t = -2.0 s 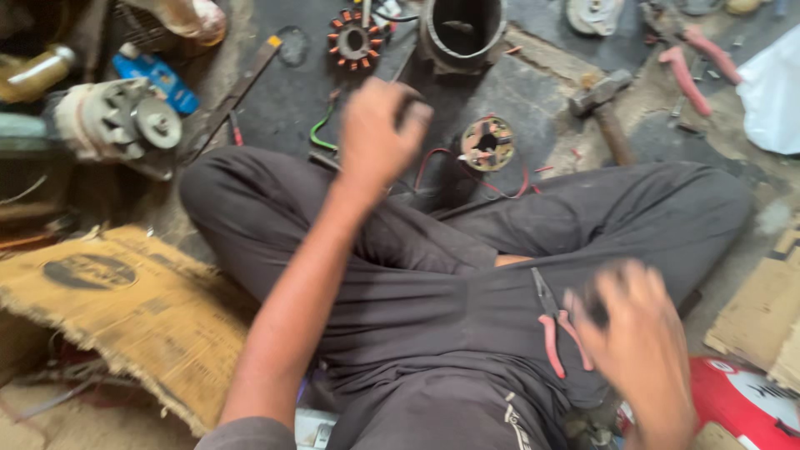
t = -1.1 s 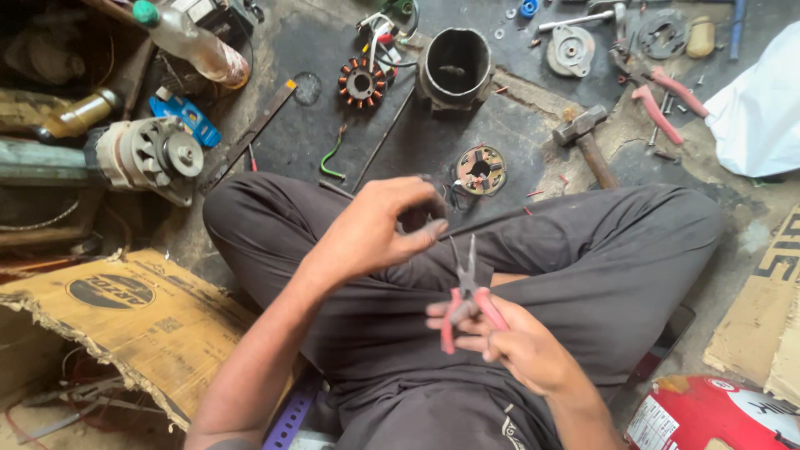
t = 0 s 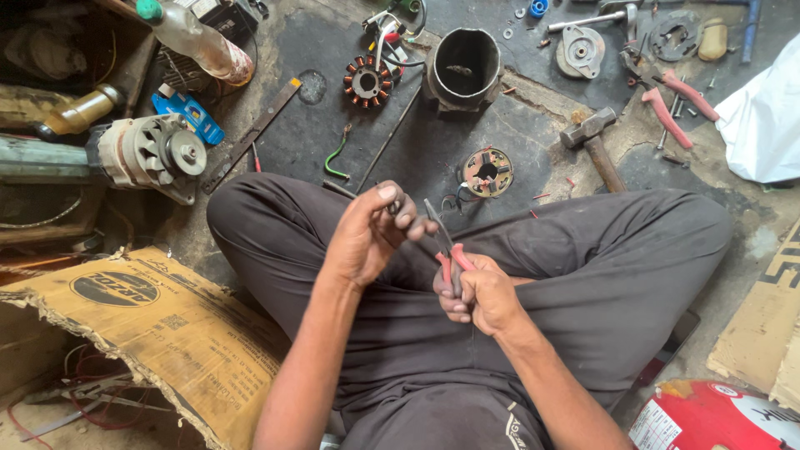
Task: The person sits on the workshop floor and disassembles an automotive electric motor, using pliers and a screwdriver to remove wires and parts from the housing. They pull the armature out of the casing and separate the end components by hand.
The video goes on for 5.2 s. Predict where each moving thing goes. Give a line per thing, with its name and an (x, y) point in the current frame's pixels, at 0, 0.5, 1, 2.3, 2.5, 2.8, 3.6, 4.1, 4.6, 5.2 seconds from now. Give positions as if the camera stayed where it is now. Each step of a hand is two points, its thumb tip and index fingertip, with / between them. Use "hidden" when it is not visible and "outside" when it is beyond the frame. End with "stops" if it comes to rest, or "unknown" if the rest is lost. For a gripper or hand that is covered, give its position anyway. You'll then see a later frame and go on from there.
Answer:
needle-nose pliers with pink handles: (449, 250) (429, 254) (441, 254) (463, 239) (466, 236) (473, 236) (478, 255) (542, 253) (530, 269) (569, 291)
thin black wire piece: (398, 210) (386, 217) (392, 212) (423, 208) (438, 215) (446, 215) (445, 205) (517, 232) (528, 239) (565, 263)
left hand: (390, 189)/(390, 211) (382, 188)/(376, 222) (385, 186)/(380, 221) (439, 219)/(431, 227) (449, 216)/(453, 228) (448, 220)/(441, 207) (422, 201)/(443, 196) (499, 247)/(494, 230) (514, 263)/(502, 261) (554, 298)/(498, 286)
right hand: (467, 294)/(455, 281) (447, 296)/(433, 284) (456, 276)/(447, 262) (466, 263)/(455, 258) (472, 275)/(468, 265) (477, 266)/(469, 262) (492, 290)/(467, 281) (536, 283)/(526, 267) (536, 297)/(528, 276) (576, 354)/(548, 296)

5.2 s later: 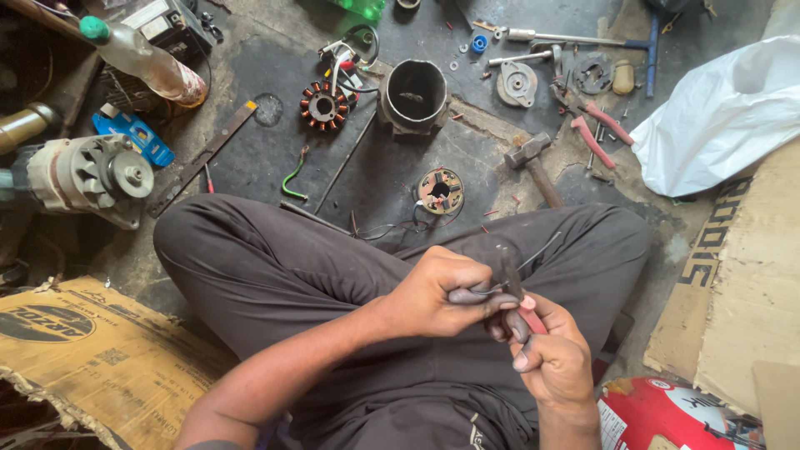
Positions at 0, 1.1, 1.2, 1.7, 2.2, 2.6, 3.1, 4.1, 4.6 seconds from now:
needle-nose pliers with pink handles: (521, 300) (514, 276) (514, 274) (498, 273) (506, 280) (511, 262) (504, 275) (486, 350) (493, 347)
thin black wire piece: (515, 273) (522, 250) (520, 251) (483, 249) (483, 261) (496, 245) (492, 249) (503, 252) (520, 293)
left hand: (507, 305)/(456, 298) (487, 261)/(470, 265) (477, 265)/(468, 286) (482, 260)/(470, 254) (479, 265)/(480, 270) (499, 240)/(505, 260) (492, 242)/(500, 266) (483, 249)/(474, 258) (503, 305)/(499, 285)
right hand: (531, 360)/(503, 306) (494, 317)/(496, 273) (493, 318)/(494, 272) (495, 300)/(487, 274) (519, 332)/(503, 306) (507, 306)/(526, 273) (487, 282)/(491, 260) (485, 400)/(494, 338) (539, 303)/(546, 288)

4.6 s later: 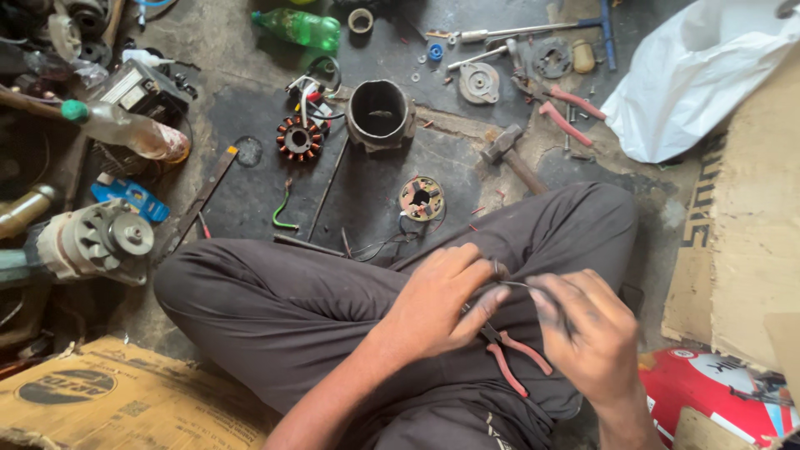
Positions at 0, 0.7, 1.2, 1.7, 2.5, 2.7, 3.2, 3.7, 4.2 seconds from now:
thin black wire piece: (515, 284) (512, 291) (512, 289) (506, 288) (486, 263) (480, 265) (482, 259) (460, 245) (448, 222)
left hand: (500, 298)/(493, 280) (473, 300)/(498, 276) (475, 299)/(492, 274) (493, 309)/(484, 281) (457, 288)/(464, 268) (445, 282)/(452, 261) (457, 279)/(458, 263) (445, 266)/(427, 259) (435, 224)/(426, 202)
right hand: (535, 291)/(539, 275) (527, 302)/(528, 286) (528, 296)/(532, 282) (526, 292)/(531, 280) (499, 258)/(504, 253) (494, 264)/(501, 258) (496, 255)/(502, 251) (474, 227)/(476, 231) (450, 219)/(456, 211)

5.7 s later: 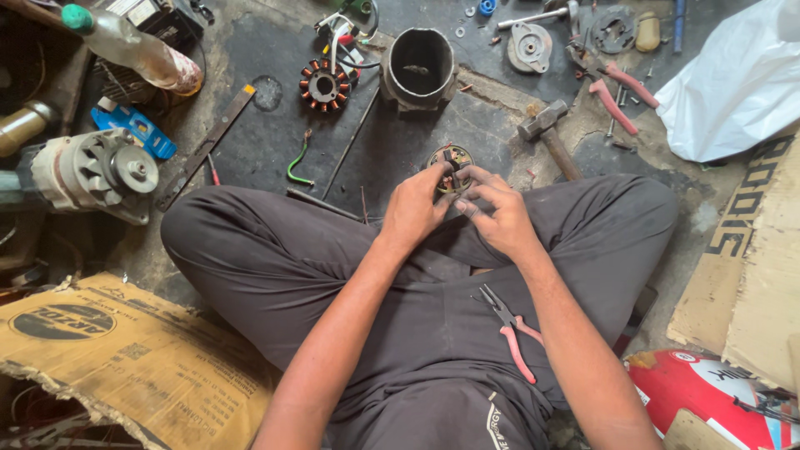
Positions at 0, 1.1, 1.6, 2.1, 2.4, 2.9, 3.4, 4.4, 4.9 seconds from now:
thin black wire piece: (459, 195) (458, 187) (464, 185) (470, 190) (469, 194) (466, 196) (465, 194) (479, 192) (480, 192)
left hand: (453, 194)/(448, 163) (453, 196)/(448, 174) (453, 198)/(454, 176) (449, 198)/(455, 175) (449, 198)/(458, 169) (447, 200)/(453, 178) (458, 195)/(462, 178) (469, 195)/(464, 181) (468, 193)/(466, 179)
right hand: (460, 209)/(463, 197) (458, 172)/(467, 171) (465, 174)/(476, 174) (472, 186)/(478, 180) (471, 192)/(477, 186) (464, 201)/(471, 194) (463, 195)/(490, 174) (480, 191)/(481, 186) (481, 188)/(486, 188)

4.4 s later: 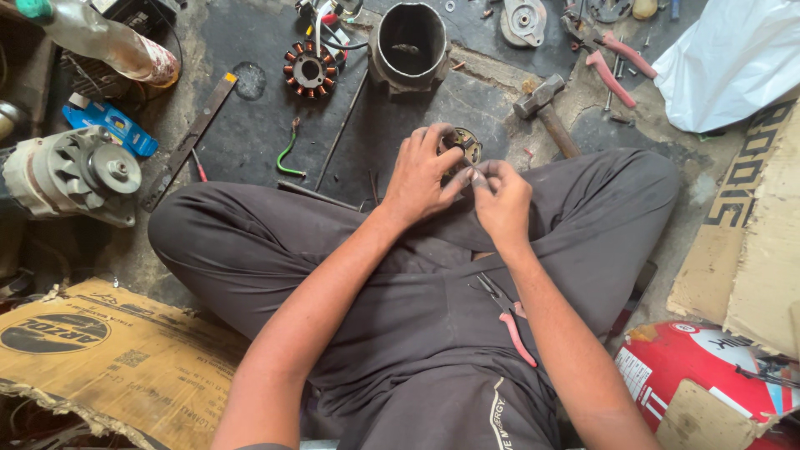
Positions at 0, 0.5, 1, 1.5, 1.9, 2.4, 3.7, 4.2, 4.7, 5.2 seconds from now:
right hand: (476, 173)/(477, 168) (477, 170)/(482, 170) (491, 171)/(492, 167) (482, 175)/(485, 171) (484, 168)/(481, 168) (482, 179)/(486, 174) (475, 181)/(480, 169) (479, 175)/(483, 170) (471, 156)/(464, 172) (475, 179)/(481, 168)

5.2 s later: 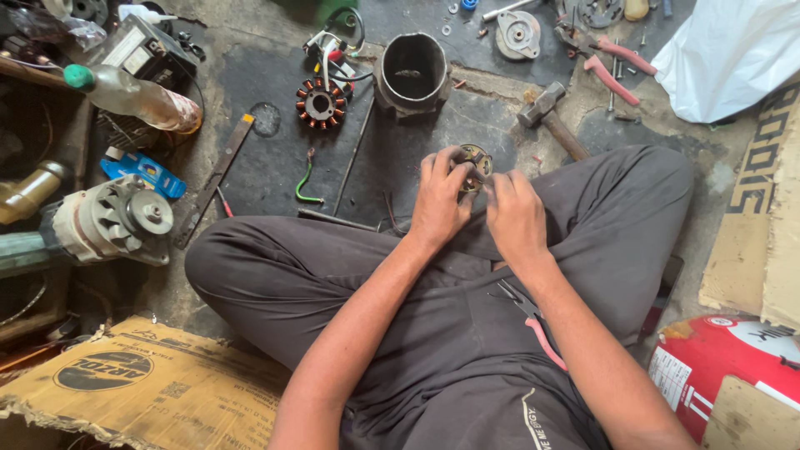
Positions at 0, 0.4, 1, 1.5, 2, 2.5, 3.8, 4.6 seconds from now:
needle-nose pliers with pink handles: (534, 318) (534, 318) (534, 318) (534, 318) (535, 313) (517, 246) (474, 199) (474, 188)
thin black wire piece: (485, 183) (486, 185) (488, 184) (506, 191) stops
thin dark motor lead wire: (391, 215) (391, 215) (391, 215) (391, 215) (418, 207) (425, 217) (450, 243) (440, 238)
left hand: (471, 197)/(472, 169) (469, 197)/(472, 169) (470, 196)/(473, 172) (424, 223)/(412, 201) (405, 222)/(397, 217) (421, 238)/(402, 231) (444, 208)/(447, 212) (428, 268)/(426, 262)
right hand: (487, 190)/(492, 178) (491, 188)/(493, 177) (484, 174)/(481, 188) (567, 366)/(572, 331) (543, 356)/(556, 322) (497, 289)/(494, 264) (451, 218)/(458, 220) (444, 205)/(454, 207)

